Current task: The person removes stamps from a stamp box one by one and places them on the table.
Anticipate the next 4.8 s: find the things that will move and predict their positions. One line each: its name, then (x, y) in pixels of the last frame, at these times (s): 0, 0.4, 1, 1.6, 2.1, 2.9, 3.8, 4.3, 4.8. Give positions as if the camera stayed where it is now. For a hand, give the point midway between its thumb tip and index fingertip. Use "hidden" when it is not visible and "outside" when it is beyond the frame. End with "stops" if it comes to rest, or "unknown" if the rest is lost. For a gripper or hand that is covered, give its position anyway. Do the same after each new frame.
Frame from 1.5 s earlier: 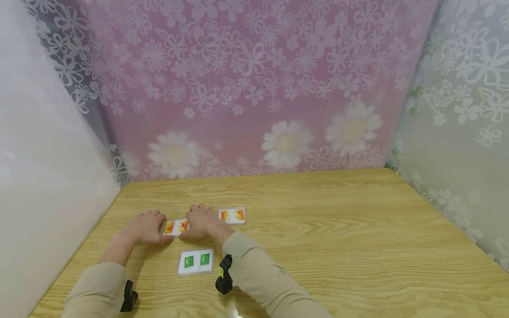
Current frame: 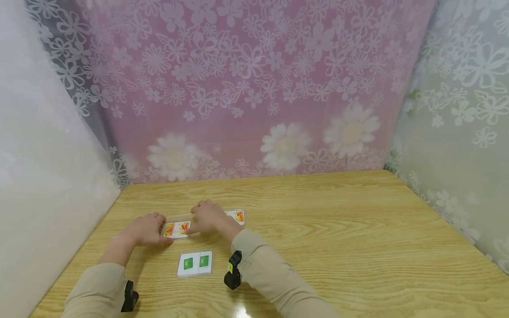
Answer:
clear plastic box lid: (180, 224) (187, 224) (196, 229) (206, 232) (206, 236) stops
right hand: (194, 221) (202, 219) (210, 227) (222, 232) (221, 235) (222, 237) (218, 234) (204, 223) (192, 218)

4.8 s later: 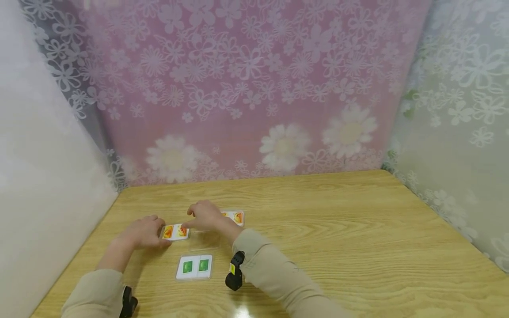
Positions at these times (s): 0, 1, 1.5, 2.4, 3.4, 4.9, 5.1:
orange and yellow stamp: (183, 231) (183, 230) (183, 230) (185, 228) (184, 228) (185, 222) (190, 215)
right hand: (191, 220) (189, 229) (189, 230) (191, 228) (190, 229) (198, 218) (202, 214)

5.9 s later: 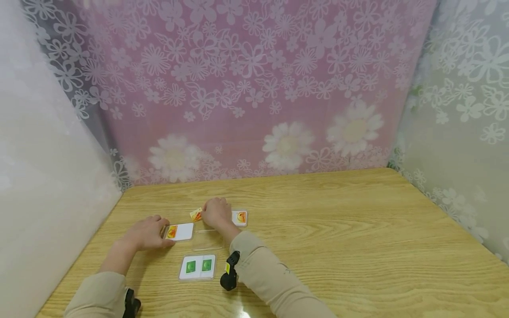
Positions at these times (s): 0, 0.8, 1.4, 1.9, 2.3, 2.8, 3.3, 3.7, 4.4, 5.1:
right hand: (210, 215) (200, 216) (182, 226) stops

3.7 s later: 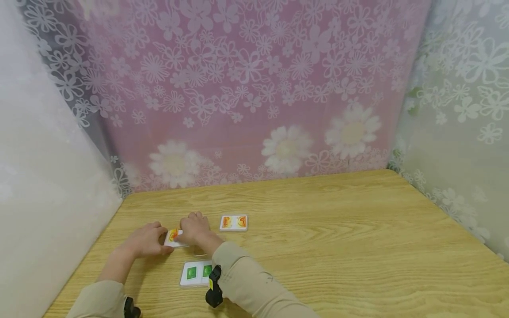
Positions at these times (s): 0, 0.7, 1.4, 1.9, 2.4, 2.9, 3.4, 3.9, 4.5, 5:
orange and yellow stamp: (173, 235) (173, 235) (174, 234) (174, 235) (173, 236) (180, 226) (194, 210) (205, 210) stops
right hand: (185, 235) (184, 234) (181, 235) (182, 232) (187, 230) (195, 222) (207, 211) (223, 211) stops

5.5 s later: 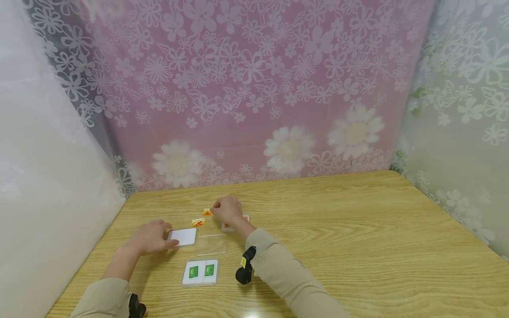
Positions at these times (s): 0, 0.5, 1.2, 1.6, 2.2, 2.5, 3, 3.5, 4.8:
clear plastic box lid: (211, 245) (211, 245) (211, 245) (211, 246) (212, 246) (211, 246) (212, 245) (211, 239) (195, 231)
left hand: (181, 236) (189, 228) (208, 237) (211, 243) (213, 245) (212, 246) (211, 245) (210, 238) (197, 231)
right hand: (218, 209) (217, 213) (222, 235) (225, 239) (225, 244) (224, 245) (225, 245) (224, 238) (210, 231)

